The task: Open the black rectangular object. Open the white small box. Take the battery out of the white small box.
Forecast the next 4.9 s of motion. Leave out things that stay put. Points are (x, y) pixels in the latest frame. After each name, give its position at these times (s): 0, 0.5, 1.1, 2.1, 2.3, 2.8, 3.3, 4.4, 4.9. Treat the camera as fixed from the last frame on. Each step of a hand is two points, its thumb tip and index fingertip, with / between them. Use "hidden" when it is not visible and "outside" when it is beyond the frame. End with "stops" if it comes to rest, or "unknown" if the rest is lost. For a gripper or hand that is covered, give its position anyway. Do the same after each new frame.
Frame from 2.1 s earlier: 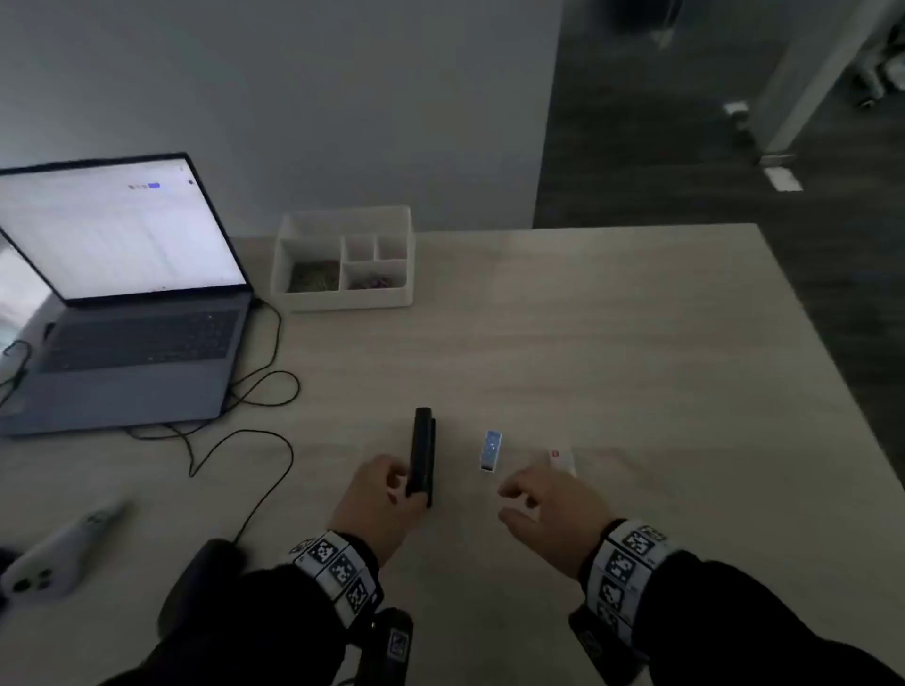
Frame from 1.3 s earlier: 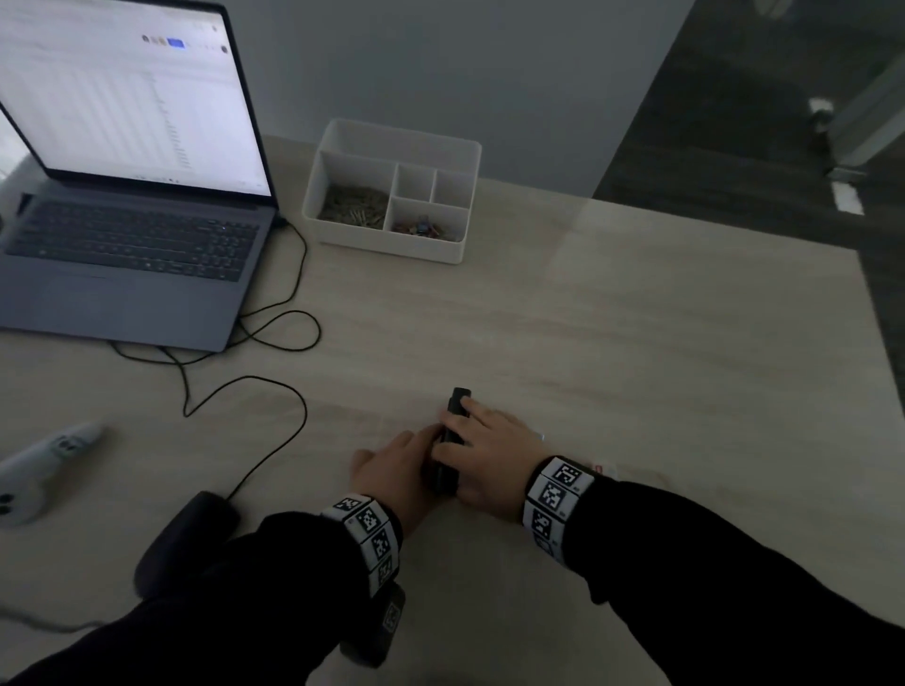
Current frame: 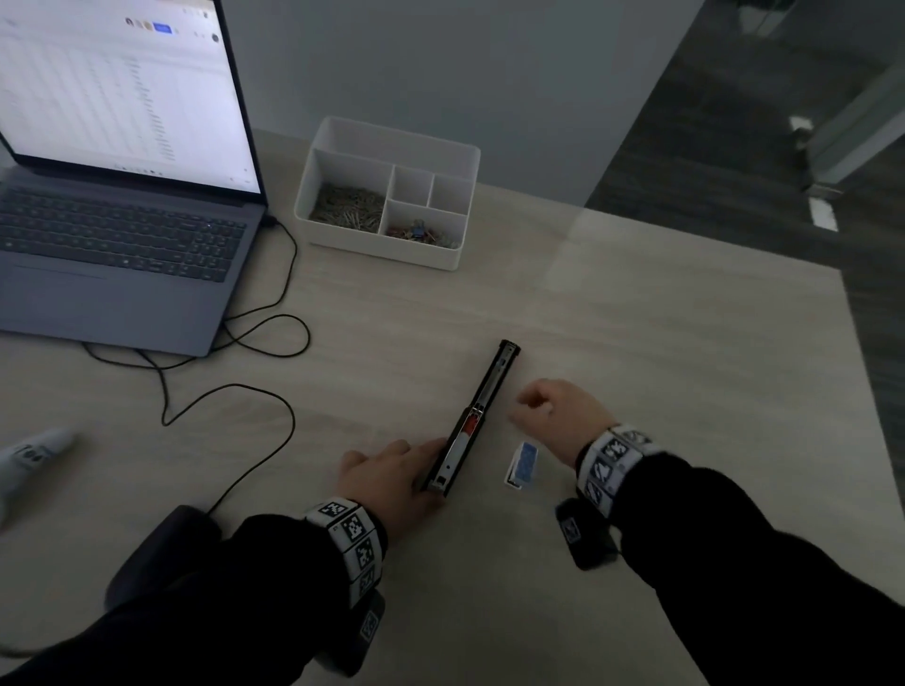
small blue and white stapler: (522, 465) (521, 493) (523, 493) (511, 473) (511, 474) (519, 472) stops
small white staple box: (597, 494) (597, 494) (597, 494) (597, 494) (599, 508) (544, 528) (501, 519) (466, 511) (479, 512)
left hand: (445, 487)/(446, 430) (453, 485)/(457, 463) (496, 505)/(517, 494) (480, 509)/(488, 516) (492, 519)/(503, 527) (537, 557)/(544, 497) (488, 531)/(508, 510) (448, 513)/(460, 496) (462, 510)/(473, 499)
right hand: (509, 409)/(517, 403) (508, 509)/(507, 473) (557, 473)/(539, 469) (611, 477)/(607, 455) (580, 532)/(598, 481) (527, 542)/(555, 523) (536, 523)/(536, 505) (491, 499)/(497, 506) (538, 494)/(534, 504)

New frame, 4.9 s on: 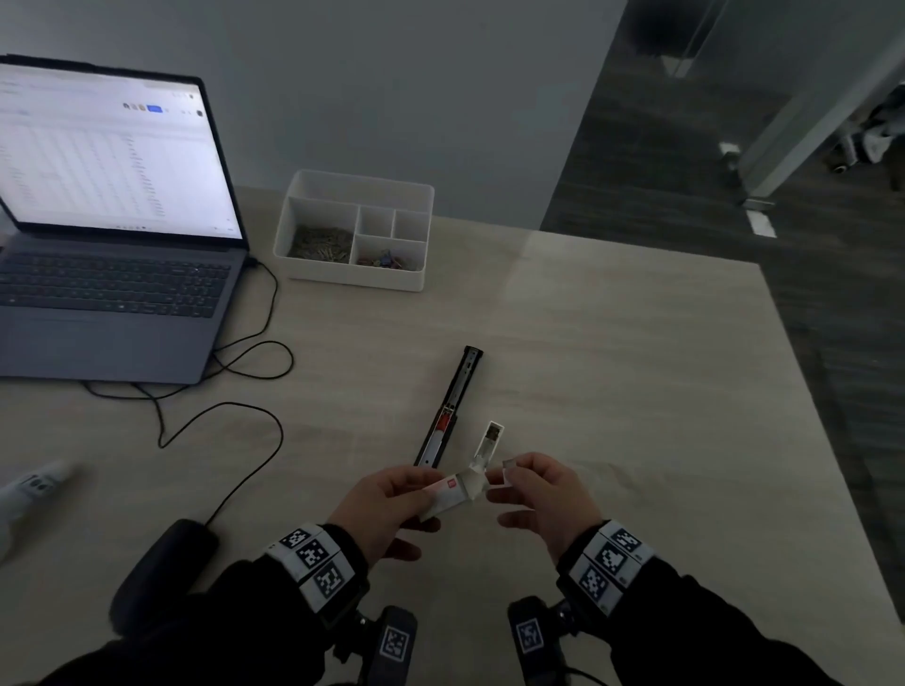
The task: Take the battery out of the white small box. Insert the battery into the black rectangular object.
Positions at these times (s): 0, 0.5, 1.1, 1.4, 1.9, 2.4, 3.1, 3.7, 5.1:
small white staple box: (452, 491) (508, 546) (512, 548) (513, 547) (517, 553) (527, 536) hidden hidden (534, 496)
strip of metal staples: (508, 467) (547, 520) (542, 525) (547, 520) (555, 510) (562, 501) (533, 501) (462, 491) hidden
left hand: (437, 489)/(446, 478) (504, 539)/(499, 534) (506, 540)/(505, 526) (506, 540)/(504, 529) (512, 542)/(511, 523) (525, 520)/(526, 501) (528, 499)/(539, 498) (456, 489)/(458, 492) (447, 508)/(456, 496)
right hand: (503, 469)/(500, 477) (541, 526)/(543, 530) (534, 534)/(545, 541) (531, 535)/(537, 542) (534, 539)/(537, 544) (556, 505)/(559, 513) (527, 511)/(536, 516) (462, 499)/(466, 504) (442, 515)/(437, 505)

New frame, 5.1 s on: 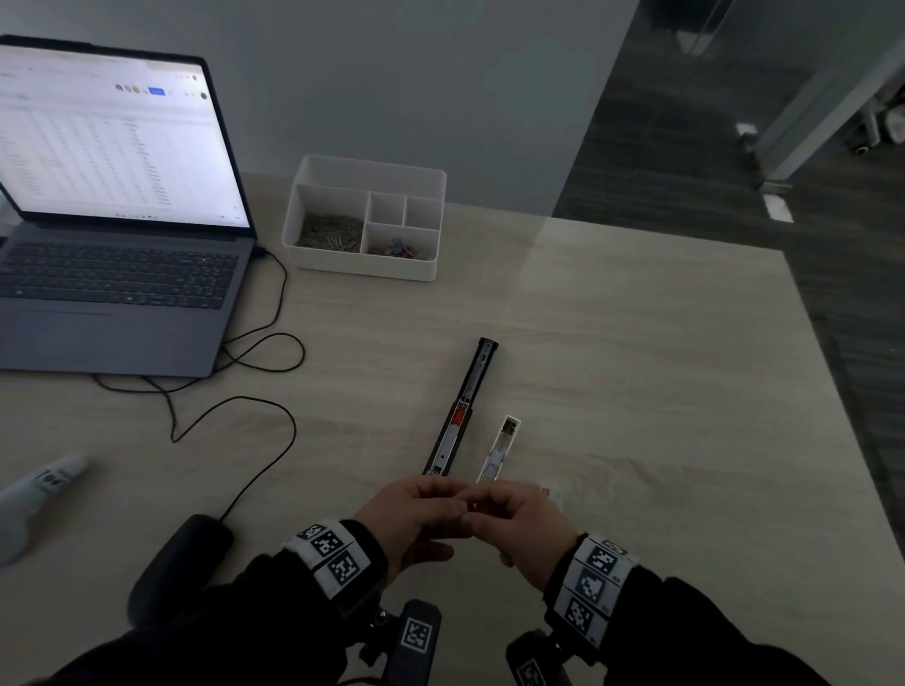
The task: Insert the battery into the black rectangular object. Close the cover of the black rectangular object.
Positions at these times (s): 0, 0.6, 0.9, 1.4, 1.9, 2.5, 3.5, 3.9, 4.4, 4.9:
strip of metal staples: hidden hidden (477, 480) (446, 435) (444, 440) (429, 455) (450, 430) (448, 438) hidden hidden
left hand: (467, 506)/(475, 493) (468, 510)/(479, 494) (450, 485)/(457, 490) (425, 479)/(428, 449) (428, 477)/(429, 466) (434, 469)/(427, 447) (398, 471)/(414, 455) (400, 458)/(415, 452) (408, 424)/(434, 436) (462, 451)/(481, 459)
right hand: (461, 514)/(456, 502) (467, 518)/(471, 507) (472, 486)/(488, 489) (448, 437)/(450, 437) (446, 438)/(444, 444) (432, 459)/(429, 457) (457, 411)/(455, 422) (452, 420)/(452, 428) (434, 458)/(429, 458) (485, 463)/(486, 466)

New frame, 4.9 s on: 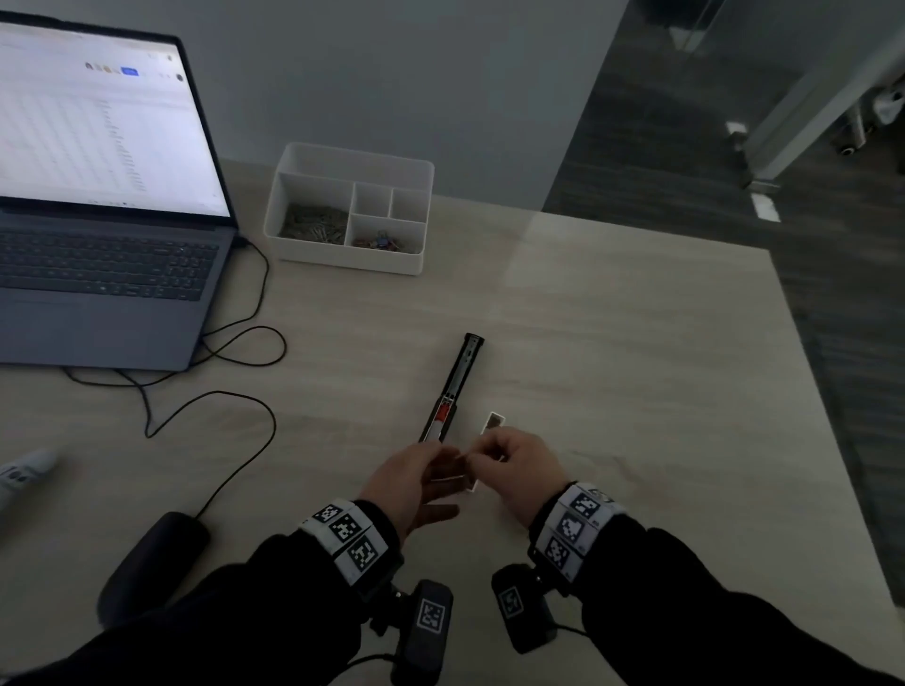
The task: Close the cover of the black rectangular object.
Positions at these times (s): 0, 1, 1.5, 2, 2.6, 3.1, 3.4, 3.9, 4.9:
black stapler: (447, 403) (447, 403) (447, 403) (447, 403) (447, 403) (447, 403) (445, 402) (446, 405) (426, 443)
small blue and white stapler: (486, 436) (481, 446) (482, 447) (477, 465) (468, 467) (504, 442) stops
left hand: (444, 448)/(463, 456) (474, 475)/(461, 495) (471, 477)/(458, 496) (475, 474)/(459, 497) (414, 484)/(418, 496) (398, 450)/(398, 452) (431, 473)/(417, 425) (416, 478)/(431, 434) (424, 495)/(428, 442)
right hand: (467, 460)/(468, 463) (483, 442)/(483, 446) (493, 423)/(492, 423) (479, 461)/(481, 453) (467, 485)/(473, 480) (497, 451)/(497, 433) (475, 375)/(477, 377) (453, 361)/(472, 359) (440, 450)/(418, 425)

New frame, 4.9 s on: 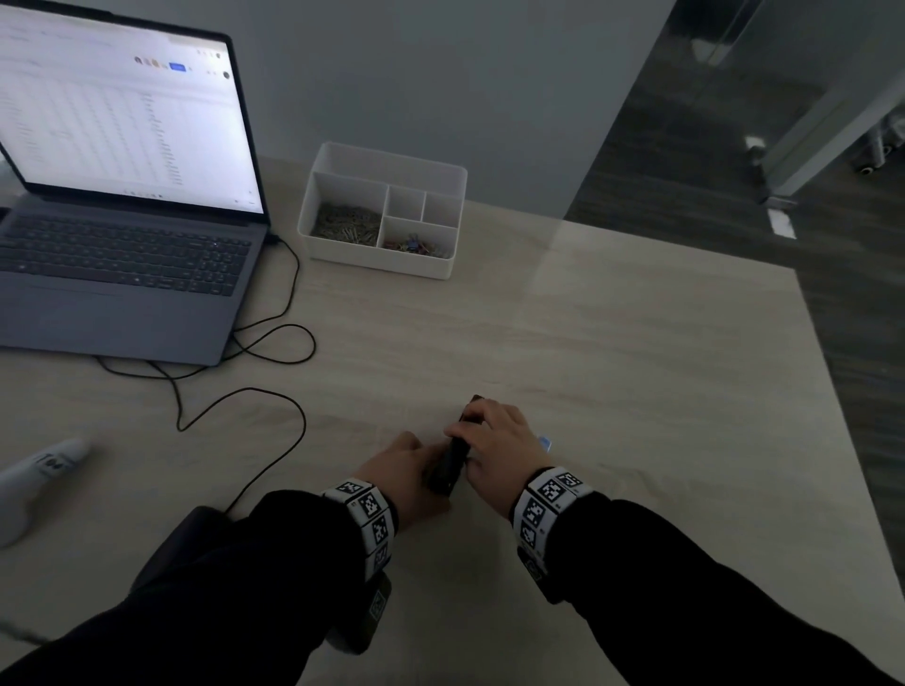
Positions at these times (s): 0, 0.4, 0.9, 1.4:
black stapler: (454, 448) (464, 448) (475, 436) (477, 433)
left hand: (452, 501)/(456, 448) (455, 472)/(452, 464) (478, 465)/(470, 453) (478, 456)/(468, 454)
right hand: (470, 457)/(448, 431) (531, 453)/(522, 429) (545, 504)/(561, 463) (563, 462)/(562, 437)

